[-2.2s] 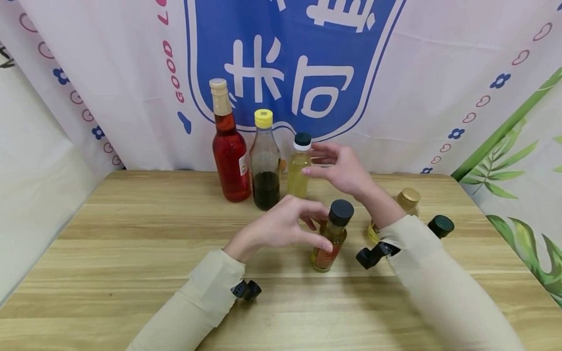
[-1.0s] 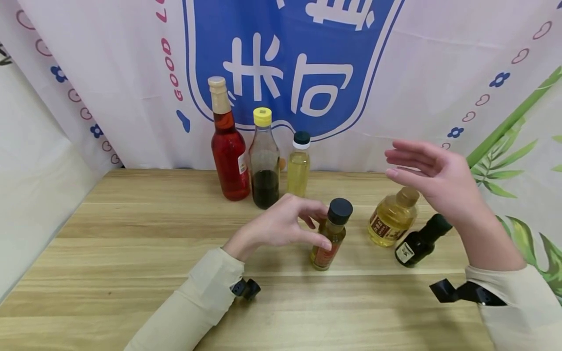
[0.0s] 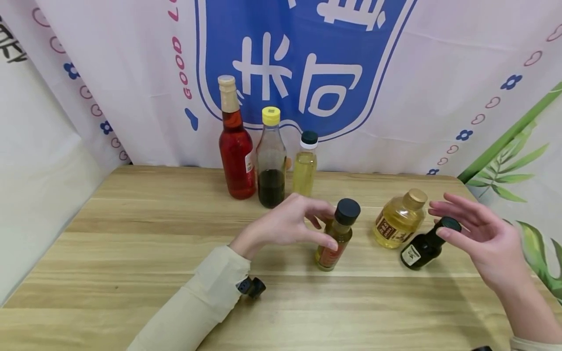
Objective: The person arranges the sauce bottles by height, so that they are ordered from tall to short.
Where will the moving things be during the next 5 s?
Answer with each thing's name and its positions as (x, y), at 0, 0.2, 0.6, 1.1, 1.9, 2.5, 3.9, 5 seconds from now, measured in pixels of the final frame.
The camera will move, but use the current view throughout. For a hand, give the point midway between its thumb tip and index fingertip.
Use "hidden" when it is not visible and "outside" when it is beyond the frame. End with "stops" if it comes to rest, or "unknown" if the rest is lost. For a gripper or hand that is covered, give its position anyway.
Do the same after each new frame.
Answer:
small oil bottle with red label and black cap: (335, 238) (336, 238) (336, 236) (335, 236) (336, 236) (335, 237) (335, 237) (342, 217)
small dark green bottle with white label: (427, 246) (427, 246) (428, 244) (429, 242) (433, 241) (434, 243) (436, 241) (440, 242)
left hand: (333, 233) (333, 233) (332, 233) (332, 233) (332, 232) (331, 232) (332, 232) (340, 207)
right hand: (435, 213) (432, 219) (430, 225) (423, 234) stops

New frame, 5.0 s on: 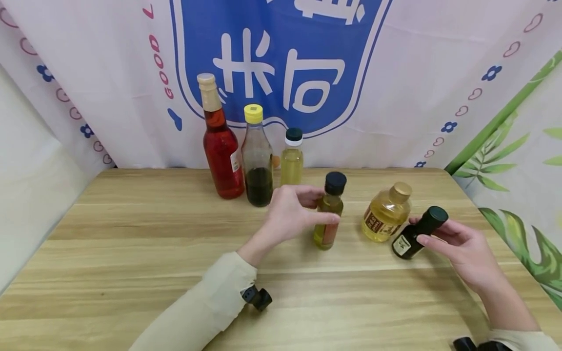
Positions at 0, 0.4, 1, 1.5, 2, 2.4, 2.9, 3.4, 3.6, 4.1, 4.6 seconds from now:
small oil bottle with red label and black cap: (328, 214) (326, 185) (326, 178) (322, 175) stops
left hand: (326, 204) (324, 175) (325, 167) (319, 165) (318, 166) (316, 166) (314, 165) (314, 166) (314, 165) (313, 168) (361, 180)

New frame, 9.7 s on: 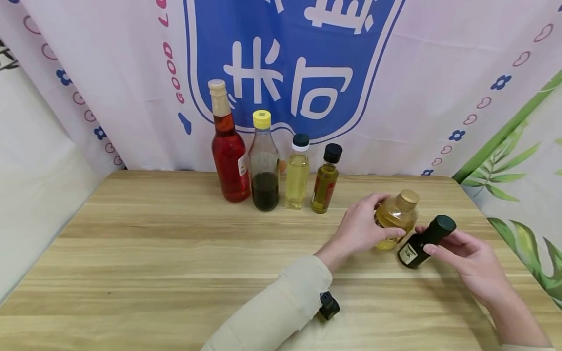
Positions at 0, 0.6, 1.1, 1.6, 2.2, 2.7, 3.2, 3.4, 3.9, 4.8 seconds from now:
squat yellow oil bottle with gold cap: (394, 220) (394, 219) (378, 205) (363, 190) (361, 187) stops
left hand: (389, 212) (389, 214) (373, 200) (358, 188) (353, 184) stops

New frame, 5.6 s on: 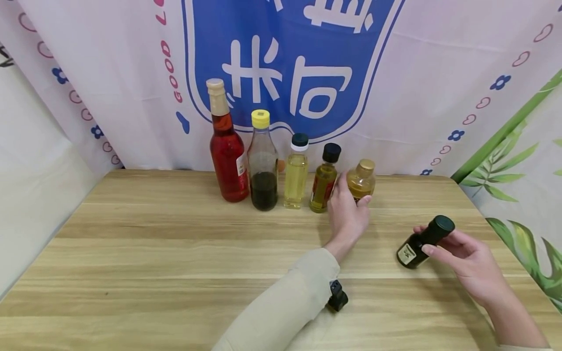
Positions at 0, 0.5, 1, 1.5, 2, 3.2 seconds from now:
small dark green bottle with white label: (422, 244) (422, 243) (423, 236) (410, 209) (395, 195) (389, 193)
right hand: (414, 237) (414, 237) (415, 227) (402, 202) (389, 187) (382, 186)

